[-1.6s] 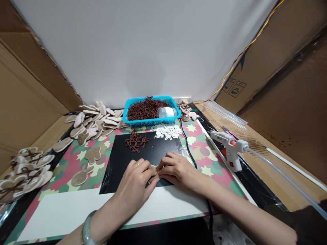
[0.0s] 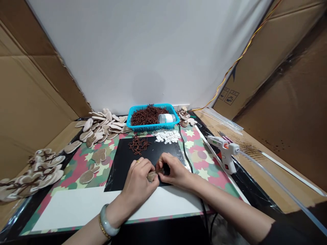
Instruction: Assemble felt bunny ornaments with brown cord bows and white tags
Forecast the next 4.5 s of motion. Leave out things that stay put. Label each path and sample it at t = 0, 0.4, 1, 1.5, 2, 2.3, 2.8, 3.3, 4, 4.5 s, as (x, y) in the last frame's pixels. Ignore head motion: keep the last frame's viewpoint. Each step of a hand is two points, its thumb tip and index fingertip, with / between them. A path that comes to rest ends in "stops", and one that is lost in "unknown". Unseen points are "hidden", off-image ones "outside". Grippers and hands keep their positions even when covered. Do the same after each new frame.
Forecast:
brown felt bunny cutout: (152, 176) (154, 158) (159, 148) (153, 132) (171, 140) (172, 144) (171, 144) (173, 154) (172, 158) (169, 159)
left hand: (154, 173)/(154, 176) (152, 158)/(154, 161) (156, 149)/(158, 151) (152, 135)/(152, 137) (169, 140)/(170, 141) (171, 145)/(171, 147) (169, 146)/(170, 147) (169, 153)/(171, 156) (167, 157)/(169, 159) (166, 158)/(167, 161)
right hand: (163, 172)/(162, 169) (170, 134)/(171, 130) (169, 139)/(173, 145) (168, 128)/(171, 128) (172, 149)/(170, 154) (177, 150)/(174, 155) (172, 157)/(176, 162) (170, 148)/(173, 150) (169, 149)/(173, 153) (170, 146)/(172, 152)

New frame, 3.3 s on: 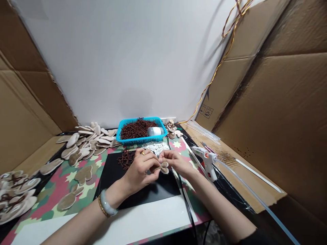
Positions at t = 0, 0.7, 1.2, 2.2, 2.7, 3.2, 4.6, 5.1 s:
brown felt bunny cutout: (162, 167) (161, 171) (158, 173) (149, 165) (145, 154) (149, 160) (138, 167) (136, 171)
left hand: (158, 167)/(160, 169) (156, 170)/(158, 172) (155, 172)/(156, 175) (146, 164)/(147, 166) (144, 156)/(144, 156) (152, 162)/(150, 159) (138, 164)/(139, 162) (134, 161)/(136, 163)
right hand: (159, 161)/(162, 163) (158, 163)/(162, 166) (159, 160)/(161, 165) (149, 156)/(152, 160) (146, 157)/(149, 161) (147, 156)/(148, 161) (139, 162)/(140, 163) (137, 165)/(139, 167)

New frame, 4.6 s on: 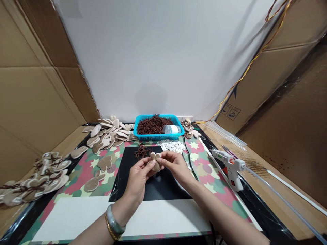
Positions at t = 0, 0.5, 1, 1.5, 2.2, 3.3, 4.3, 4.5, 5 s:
brown felt bunny cutout: (155, 163) (154, 166) (155, 167) (157, 164) (159, 167) (143, 171) (97, 171) stops
brown felt bunny cutout: (105, 163) (105, 163) (105, 163) (105, 163) (105, 163) (105, 163) (105, 160) (110, 154) (163, 178)
left hand: (156, 160)/(156, 158) (153, 157)/(154, 158) (152, 158)/(154, 159) (156, 164)/(157, 162) (159, 171)/(156, 169) (142, 163)/(143, 163) (106, 162)/(112, 157) (114, 151)/(114, 149) (161, 173)/(160, 173)
right hand: (157, 158)/(158, 159) (156, 161)/(157, 163) (155, 163)/(157, 164) (156, 163)/(158, 165) (159, 152)/(157, 160) (144, 168)/(145, 164) (155, 162)/(155, 165) (156, 161)/(155, 163) (173, 170)/(172, 174)

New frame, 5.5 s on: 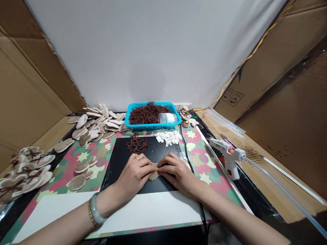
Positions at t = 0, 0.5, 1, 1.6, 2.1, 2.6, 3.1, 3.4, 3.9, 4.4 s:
brown felt bunny cutout: (154, 172) (152, 170) (153, 170) (153, 170) (152, 170) (151, 170) (152, 171) (152, 172) (155, 169) (151, 163)
left hand: (155, 170)/(159, 172) (148, 170)/(150, 173) (156, 177)/(149, 175) (155, 173)/(149, 174) (154, 173)/(149, 173) (153, 171)/(147, 175) (154, 173)/(158, 169) (153, 171)/(156, 172) (153, 169)/(156, 170) (148, 164)/(152, 165)
right hand: (160, 172)/(156, 174) (159, 171)/(158, 173) (159, 173)/(157, 174) (159, 172)/(159, 175) (158, 171)/(158, 175) (160, 168)/(159, 172) (163, 170)/(166, 172) (164, 169)/(168, 172) (164, 167)/(164, 157) (166, 130)/(169, 131)

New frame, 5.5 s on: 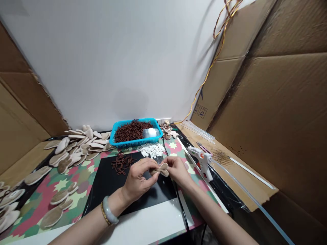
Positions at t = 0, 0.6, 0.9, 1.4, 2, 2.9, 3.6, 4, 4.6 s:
brown felt bunny cutout: (160, 170) (153, 170) (156, 177) (155, 181) (147, 184) (139, 169) (134, 167) (139, 161) (138, 168)
left hand: (158, 170)/(161, 171) (150, 172)/(152, 172) (152, 177)/(154, 178) (151, 181)/(153, 182) (143, 183)/(145, 185) (138, 168)/(138, 169) (139, 164)/(138, 162) (140, 164)/(135, 159) (139, 167)/(135, 159)
right hand: (157, 166)/(162, 170) (156, 179)/(159, 187) (153, 168)/(158, 173) (151, 170)/(157, 172) (149, 171)/(146, 175) (140, 169)/(142, 177) (140, 164)/(140, 169) (142, 164)/(142, 169) unknown

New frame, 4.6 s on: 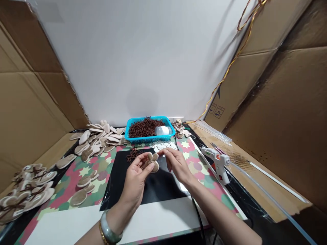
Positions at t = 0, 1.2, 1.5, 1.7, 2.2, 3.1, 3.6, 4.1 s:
brown felt bunny cutout: (154, 163) (152, 171) (153, 173) (152, 179) (157, 180) (150, 171) (148, 177) (152, 173)
left hand: (155, 162)/(150, 154) (153, 172)/(147, 160) (154, 174)/(142, 155) (155, 177)/(144, 154) (156, 183)/(149, 155) (152, 172)/(154, 165) (155, 177)/(153, 178) (153, 173)/(153, 171)

